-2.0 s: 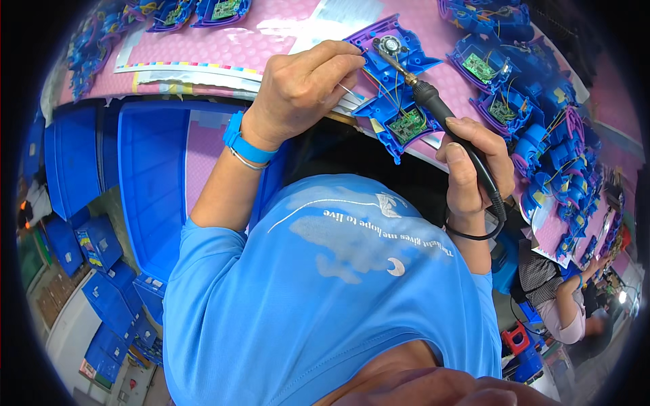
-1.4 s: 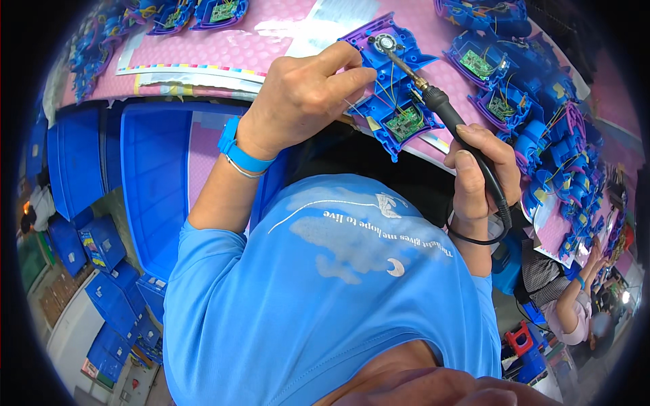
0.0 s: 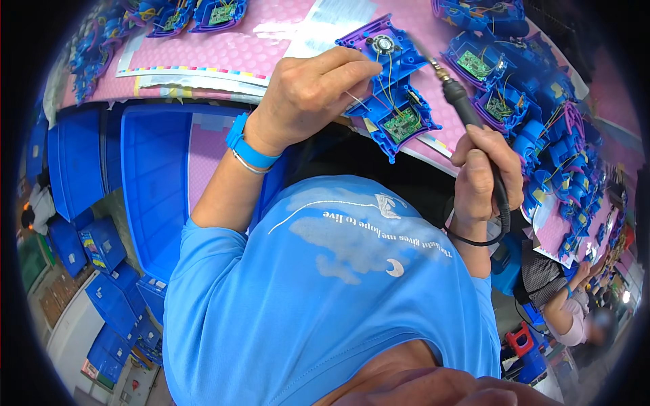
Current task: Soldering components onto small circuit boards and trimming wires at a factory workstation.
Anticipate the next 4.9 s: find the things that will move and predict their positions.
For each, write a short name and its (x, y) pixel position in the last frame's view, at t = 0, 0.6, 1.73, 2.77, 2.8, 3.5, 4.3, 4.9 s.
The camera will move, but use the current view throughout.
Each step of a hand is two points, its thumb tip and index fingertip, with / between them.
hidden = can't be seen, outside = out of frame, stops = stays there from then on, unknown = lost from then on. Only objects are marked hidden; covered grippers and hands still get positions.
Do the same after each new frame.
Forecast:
black soldering iron: (462, 106) (517, 107) hidden hidden hidden hidden (447, 88) (461, 89)
thin solder wire: (357, 100) hidden hidden hidden hidden hidden hidden (352, 49)
blue toy shell with circuit board and speaker: (392, 87) (383, 70) (239, 23) stops
blue toy shell with circuit board and speaker: (480, 14) (480, 14) (491, 3) (405, 76) (403, 74) (385, 82) stops
left hand: (367, 87)/(372, 72) (339, 81)/(368, 68) (460, 27)/(473, 10) (383, 61)/(397, 44) (374, 47)/(389, 33) (364, 13)/(373, 16) (362, 90)/(358, 61) (337, 57)/(342, 24)
right hand: (476, 157)/(476, 125) (528, 168)/(523, 136) unknown

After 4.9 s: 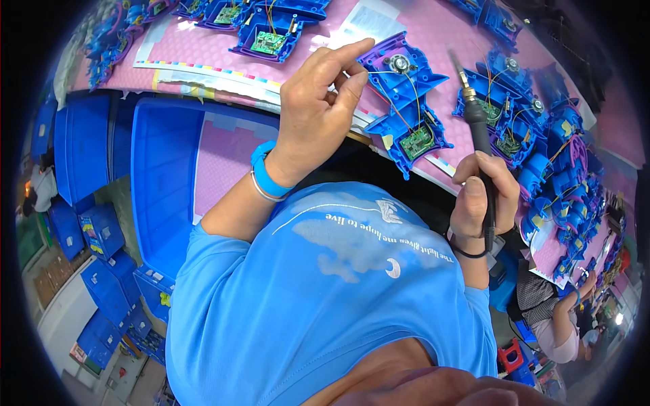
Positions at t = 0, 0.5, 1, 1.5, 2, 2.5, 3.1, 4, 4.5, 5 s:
black soldering iron: (476, 122) (450, 135) (439, 131) (437, 128) (443, 126) (437, 124) (430, 119) (429, 118) (433, 119) (437, 120)
thin solder wire: (378, 72) (378, 71) (377, 72) (378, 72) (372, 70) (369, 70) (369, 69) (357, 117) stops
left hand: (363, 78)/(371, 46) (361, 79)/(357, 40) (361, 80)/(361, 45) (365, 80)/(364, 43) (357, 78)/(354, 40) (350, 72)/(348, 31) (356, 73)/(359, 29) (359, 93)/(371, 83) stops
right hand: (465, 184)/(475, 156) (456, 184)/(470, 162) (450, 180)/(465, 154) (449, 177)/(461, 150) (461, 173)/(468, 147) (459, 169)/(464, 140) (451, 160)/(455, 133) (453, 159)/(455, 131) (455, 160)/(458, 132) (457, 165)/(462, 137)

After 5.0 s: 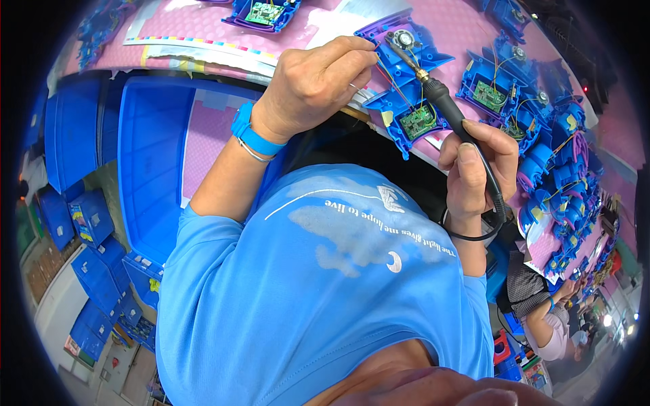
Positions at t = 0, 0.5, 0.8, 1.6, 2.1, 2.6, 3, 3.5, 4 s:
black soldering iron: (443, 100) (457, 110) (458, 113) (456, 108) (463, 112) (485, 122) (507, 138) (546, 136) (545, 137)
thin solder wire: (359, 89) (363, 100) (372, 99) (377, 95) (375, 96) hidden hidden hidden hidden
blue toy shell with circuit board and speaker: (408, 83) (408, 83) (408, 83) (408, 83) (408, 83) (414, 78) (361, 18) outside outside
left hand: (363, 64)/(369, 58) (362, 70)/(383, 62) (372, 74)/(391, 64) (380, 75)/(394, 60) (379, 74)/(393, 62) (369, 99)/(404, 85) (318, 7)/(350, 5) outside (467, 57)/(481, 61)
right hand: (462, 148)/(468, 120) (475, 160)/(483, 130) (476, 162)/(484, 136) (473, 156)/(480, 131) (481, 162)/(489, 134) (502, 172)/(507, 143) (516, 188)/(522, 161) (512, 143)/(528, 135) (508, 147)/(524, 143)

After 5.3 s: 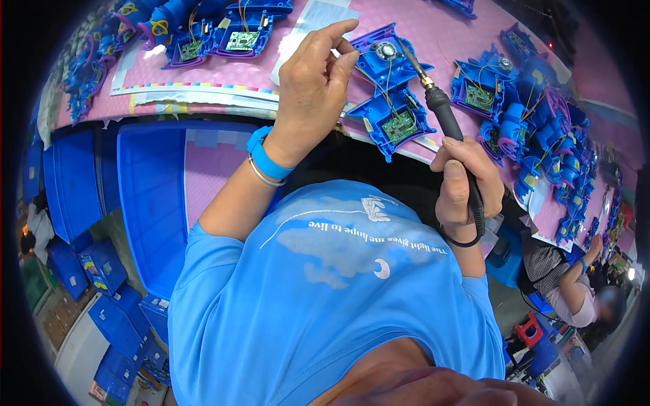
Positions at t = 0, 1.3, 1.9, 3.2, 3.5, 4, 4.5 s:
black soldering iron: (443, 112) (442, 113) (420, 104) (419, 101) (423, 100) stops
thin solder wire: (367, 52) (359, 50) (358, 54) (348, 99) (349, 91) stops
left hand: (354, 57)/(357, 25) (341, 56)/(348, 30) (342, 58)/(349, 22) (351, 78)/(356, 69) (358, 76)/(356, 69) stops
right hand: (451, 163)/(450, 136) (451, 164)/(452, 139) (437, 142)/(433, 117) (433, 137)/(431, 121) (443, 141)/(439, 116) (439, 138)/(434, 116) (445, 143)/(441, 118)

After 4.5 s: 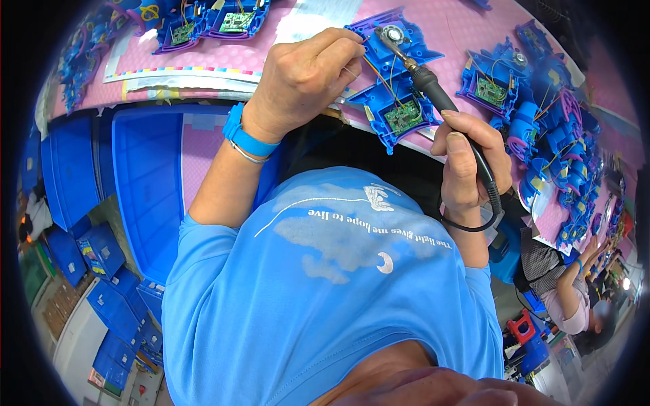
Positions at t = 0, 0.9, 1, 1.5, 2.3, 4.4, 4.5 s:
black soldering iron: (433, 90) (448, 100) (446, 101) (439, 96) (451, 99) (543, 131) (540, 129)
thin solder wire: (351, 72) (362, 77) (364, 78) (370, 81) (370, 81) hidden hidden
blue toy shell with circuit board and speaker: (497, 79) (497, 79) (497, 79) (497, 79) (497, 79) (476, 82) (467, 81)
left hand: (358, 59)/(355, 52) (365, 65)/(374, 57) (368, 66)/(379, 56) (371, 67)/(381, 54) (374, 69)/(377, 55) (452, 57)/(467, 53) (444, 60)/(459, 56)
right hand: (451, 137)/(449, 110) (465, 150)/(464, 123) (464, 150)/(462, 127) (456, 142)/(453, 121) (467, 151)/(468, 121) (533, 169)/(541, 149) (527, 166)/(535, 147)

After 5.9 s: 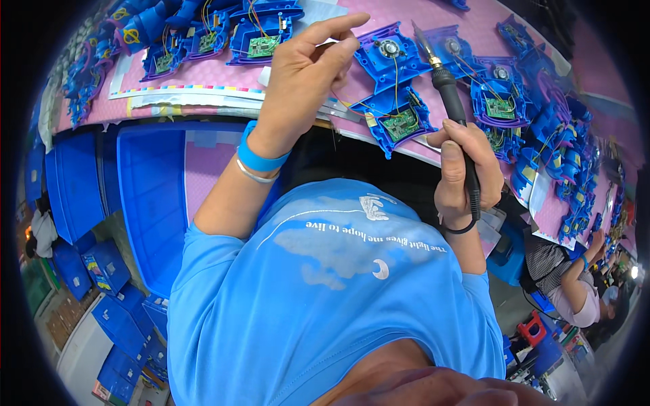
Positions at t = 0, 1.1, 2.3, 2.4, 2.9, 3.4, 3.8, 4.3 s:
black soldering iron: (449, 95) (430, 110) (419, 98) (419, 98) (425, 97) (423, 99) (425, 99) (419, 97)
thin solder wire: (368, 43) (375, 55) (362, 51) (363, 51) (290, 43) (330, 129) (352, 87) (350, 87)
left hand: (354, 44)/(368, 23) (362, 55)/(374, 26) (347, 53)/(356, 25) (350, 52)/(358, 24) (312, 45)/(314, 17) (333, 107)/(346, 95) (355, 72)/(362, 61) (351, 73)/(360, 61)
right hand: (445, 143)/(448, 121) (438, 156)/(440, 139) (438, 140)/(436, 117) (439, 139)/(435, 117) (443, 140)/(438, 117) (442, 141)/(438, 117) (444, 145)/(441, 121) (437, 138)/(434, 117)

